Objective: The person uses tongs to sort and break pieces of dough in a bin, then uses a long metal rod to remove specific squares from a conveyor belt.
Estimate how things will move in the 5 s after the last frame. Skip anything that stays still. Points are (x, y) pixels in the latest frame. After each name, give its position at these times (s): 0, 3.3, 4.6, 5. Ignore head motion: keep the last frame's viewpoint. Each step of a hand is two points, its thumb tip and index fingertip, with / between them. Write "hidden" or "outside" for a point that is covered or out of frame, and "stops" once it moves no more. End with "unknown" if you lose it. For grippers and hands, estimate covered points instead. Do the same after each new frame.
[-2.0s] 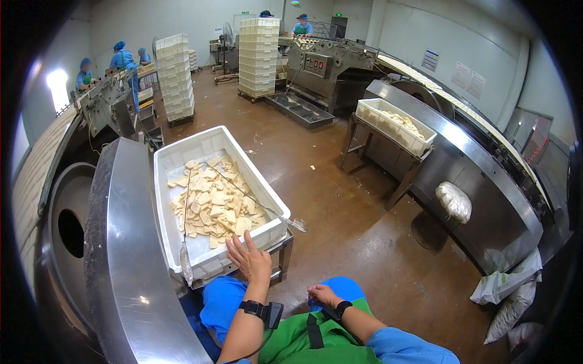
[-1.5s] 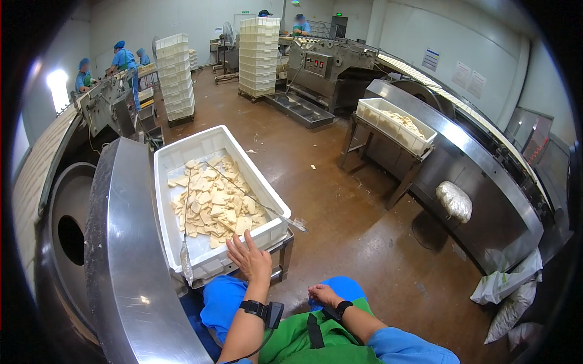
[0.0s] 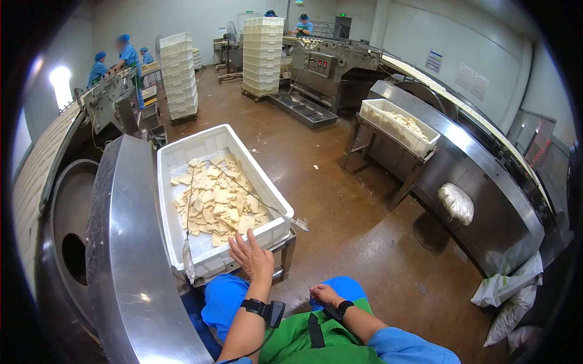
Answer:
metal rod with plastic-wrapped handle: (256, 197) hidden (265, 224) (243, 218)
right hand: (310, 288)/(308, 291) (275, 283)/(277, 286) (296, 270)/(297, 273) (266, 253)/(260, 249)

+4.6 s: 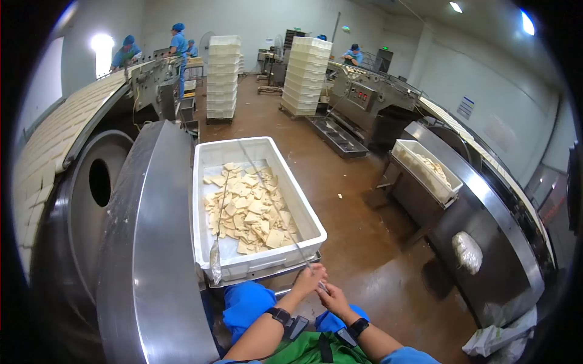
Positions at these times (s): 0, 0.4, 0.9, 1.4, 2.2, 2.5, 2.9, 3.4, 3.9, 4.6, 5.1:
metal rod with plastic-wrapped handle: (293, 240) (273, 231) (263, 214) stops
left hand: (324, 268)/(322, 266) (281, 252)/(300, 250) (327, 281)/(322, 268) (321, 296)/(324, 285) (319, 299)/(321, 290) stops
right hand: (322, 288)/(321, 291) (301, 268)/(295, 263) (291, 238)/(293, 238) (290, 234)/(290, 234) stops

